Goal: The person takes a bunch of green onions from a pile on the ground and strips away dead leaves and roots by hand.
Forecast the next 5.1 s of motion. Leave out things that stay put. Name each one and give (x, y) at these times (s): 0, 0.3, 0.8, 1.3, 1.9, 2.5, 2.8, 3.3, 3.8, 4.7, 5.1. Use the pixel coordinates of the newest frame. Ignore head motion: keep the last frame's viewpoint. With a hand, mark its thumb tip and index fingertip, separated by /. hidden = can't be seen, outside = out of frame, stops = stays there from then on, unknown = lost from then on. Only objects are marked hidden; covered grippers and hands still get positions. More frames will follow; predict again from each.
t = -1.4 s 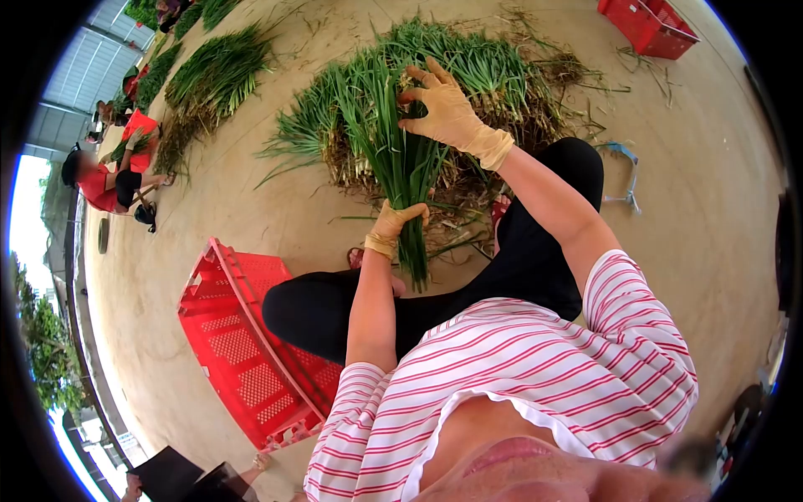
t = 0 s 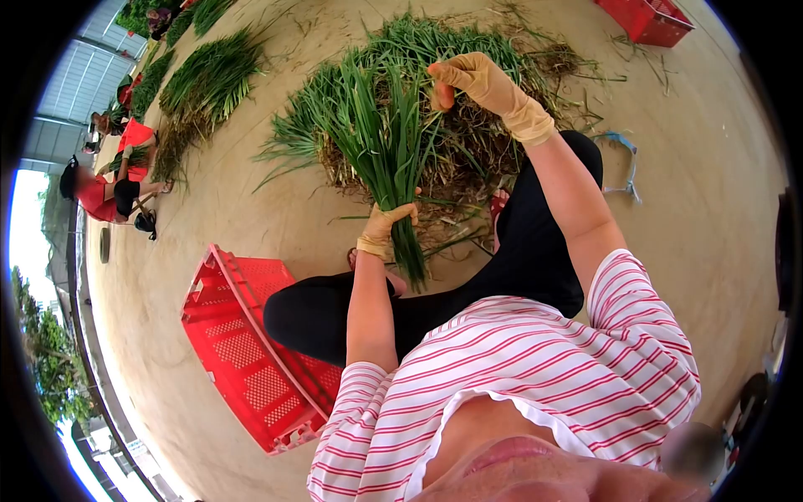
bunch of green onions: (391, 173) (400, 172) (405, 180) (416, 175) (422, 175) (411, 175) (406, 172) (391, 170) (394, 171) (393, 172) (379, 169)
left hand: (413, 204)/(417, 190) (421, 211)/(426, 195) (424, 210)/(427, 194) (428, 214)/(432, 198) (432, 216)/(436, 201) (423, 211)/(426, 196) (417, 207)/(421, 192) (409, 206)/(411, 190) (412, 205)/(414, 191) (411, 205)/(414, 191) (400, 199)/(400, 185)
right hand: (433, 82)/(433, 88) (414, 72)/(405, 75) (418, 76)/(416, 80) (418, 57)/(410, 49) (441, 43)/(433, 44) (440, 87)/(425, 84) (434, 83)/(422, 82) (426, 96)/(423, 101) (420, 103)/(414, 89) (412, 106)/(411, 102) (415, 89)/(423, 75)

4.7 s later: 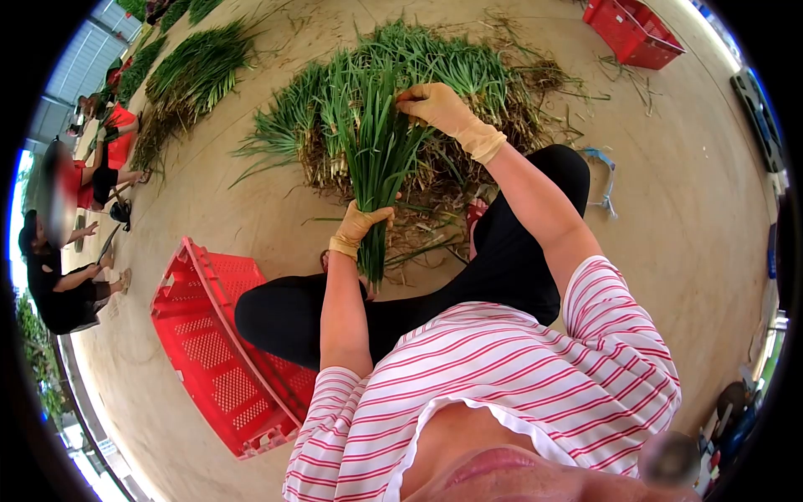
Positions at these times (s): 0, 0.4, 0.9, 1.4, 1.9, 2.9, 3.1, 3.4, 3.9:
bunch of green onions: (375, 173) (361, 170) (332, 166) (359, 163) (386, 170) (349, 166) (332, 172) (346, 164) (367, 162)
left hand: (392, 207)/(395, 193) (380, 201)/(382, 187) (355, 176)/(352, 155) (385, 197)/(384, 185) (397, 201)/(394, 192) (372, 184)/(365, 178) (357, 172)/(350, 169) (372, 175)/(364, 155) (389, 197)/(385, 186)
right hand: (401, 108)/(400, 104) (407, 91)/(416, 78) (380, 213)/(375, 204) (402, 163)/(410, 165) (390, 103)/(389, 105) (374, 145)/(379, 137) (380, 242)/(380, 185) (382, 227)/(376, 215) (406, 82)/(396, 82)

